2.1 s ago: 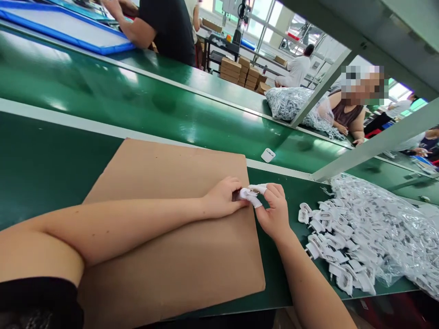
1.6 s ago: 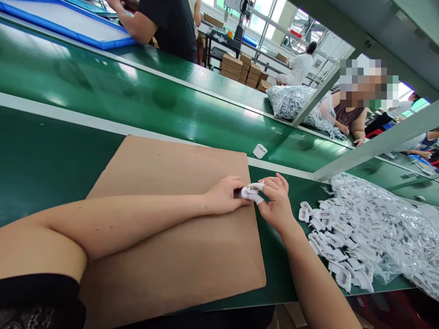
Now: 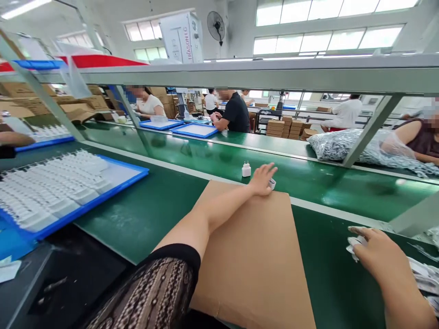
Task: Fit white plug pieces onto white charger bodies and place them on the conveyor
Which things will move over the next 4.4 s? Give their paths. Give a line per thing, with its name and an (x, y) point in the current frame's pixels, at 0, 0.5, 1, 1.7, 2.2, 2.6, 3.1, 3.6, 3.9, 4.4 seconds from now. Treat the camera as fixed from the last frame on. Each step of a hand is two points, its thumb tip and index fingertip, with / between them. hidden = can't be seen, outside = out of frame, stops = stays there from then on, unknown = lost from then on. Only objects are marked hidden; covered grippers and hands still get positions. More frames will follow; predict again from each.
white charger body: (272, 184) (277, 184) (312, 220) (283, 208) (277, 210) (277, 209) (304, 220) (322, 229) (334, 239) (310, 209)
white two-pin plug piece: (354, 249) (347, 242) (344, 234) (294, 199) (275, 200) (278, 202) (308, 216) (321, 226) (333, 234) (306, 204)
left hand: (268, 187)/(276, 170) (280, 187)/(280, 176) (289, 228)/(288, 212) (291, 231)/(291, 229) (291, 234)/(290, 232) (291, 233)/(288, 232) (295, 236)/(287, 237) (296, 237)/(292, 234) (292, 233)/(289, 226) unknown
right hand: (355, 247)/(347, 232) (338, 232)/(335, 216) (296, 234)/(305, 237) (310, 218)/(306, 221) (295, 225)/(288, 217) (299, 228)/(291, 229) (293, 232)/(289, 230) (292, 233)/(288, 228) (288, 230)/(289, 218) (279, 231)/(289, 216)

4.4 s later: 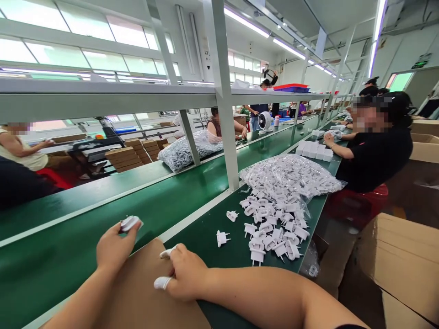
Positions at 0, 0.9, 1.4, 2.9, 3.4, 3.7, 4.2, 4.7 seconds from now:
white charger body: (49, 319) outside outside outside outside outside hidden hidden
white two-pin plug piece: (53, 308) outside outside outside outside outside hidden hidden
right hand: (151, 295)/(160, 257) (161, 288)/(158, 269) (159, 292)/(154, 276) (160, 293)/(154, 281) stops

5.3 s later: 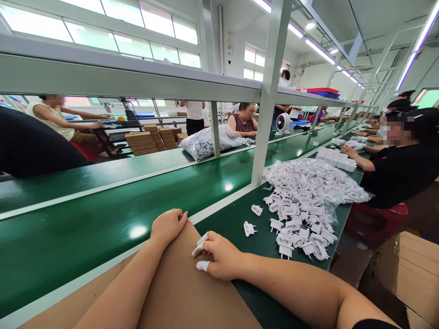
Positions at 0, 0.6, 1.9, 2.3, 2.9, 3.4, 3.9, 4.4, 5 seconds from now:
left hand: (185, 212)/(179, 223) (186, 212)/(179, 223) (185, 212)/(181, 220) (185, 211)/(184, 208) (185, 211)/(182, 204) (186, 210)/(183, 204) (187, 210)/(186, 208) (184, 209)/(187, 204) (184, 208)/(184, 203)
right hand: (196, 270)/(191, 260) (197, 269)/(192, 260) (196, 270)/(191, 262) (196, 270)/(191, 261) (196, 271)/(192, 261) (197, 271)/(192, 261) (200, 268)/(193, 260) (202, 261)/(192, 259) (200, 256)/(197, 253)

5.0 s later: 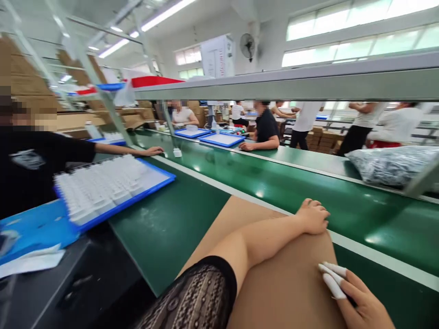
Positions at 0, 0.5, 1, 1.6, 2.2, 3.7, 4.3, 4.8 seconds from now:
white two-pin plug piece: outside outside outside outside outside outside outside (370, 306)

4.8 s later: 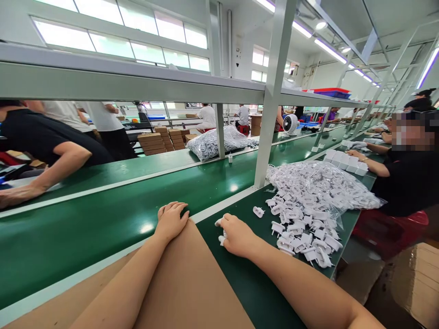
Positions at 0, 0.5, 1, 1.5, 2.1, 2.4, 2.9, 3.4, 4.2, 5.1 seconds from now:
white charger body: hidden hidden hidden (250, 177) (250, 177) (250, 177) (250, 177) (250, 177) (250, 177) (228, 196)
left hand: (187, 210)/(189, 206) (187, 210)/(189, 207) (187, 210)/(188, 206) (187, 210)/(188, 207) (187, 210)/(188, 206) (187, 210)/(188, 206) (187, 210)/(188, 206) (187, 210)/(189, 206) (185, 210)/(187, 207) (213, 197)/(209, 192)
right hand: (224, 238)/(217, 227) (208, 241)/(206, 233) (208, 240)/(207, 240) (206, 244)/(206, 241) (206, 245)/(206, 240) (207, 245)/(205, 240) (207, 245)/(205, 240) (209, 237)/(212, 242) (221, 246)/(222, 238) (226, 238)/(215, 227)

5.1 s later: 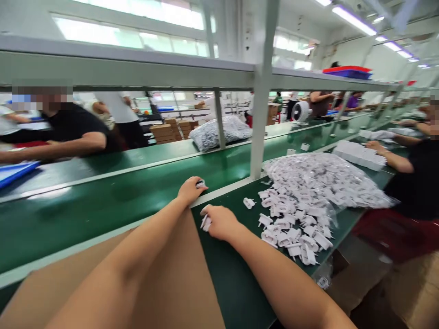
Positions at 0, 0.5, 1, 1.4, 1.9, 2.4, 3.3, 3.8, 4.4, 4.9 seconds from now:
white charger body: (201, 185) (104, 255) (104, 251) (100, 252) (101, 254) (114, 255) (121, 255) (148, 241) (132, 204) (101, 210)
white two-pin plug piece: (206, 222) (175, 224) (150, 232) (144, 237) (147, 237) (138, 240) (142, 243) (155, 234) (127, 198) (96, 203)
white two-pin plug piece: (248, 203) (248, 203) (248, 203) (248, 203) (248, 203) (248, 203) (248, 203) (248, 203) (220, 207) (186, 231)
left hand: (206, 187)/(204, 182) (183, 234)/(179, 226) (177, 242)/(175, 231) (178, 242)/(174, 224) (170, 248)/(179, 217) (178, 247)/(178, 234) (177, 245)/(172, 244) (179, 235)/(176, 231) (143, 206)/(122, 197) (185, 221)/(190, 224)
right hand: (211, 227)/(202, 215) (187, 225)/(188, 205) (174, 231)/(185, 218) (172, 235)/(182, 224) (174, 230)/(180, 221) (176, 229)/(171, 224) (185, 234)/(174, 242) (182, 229)/(179, 213) (222, 211)/(219, 199) (182, 238)/(186, 218)

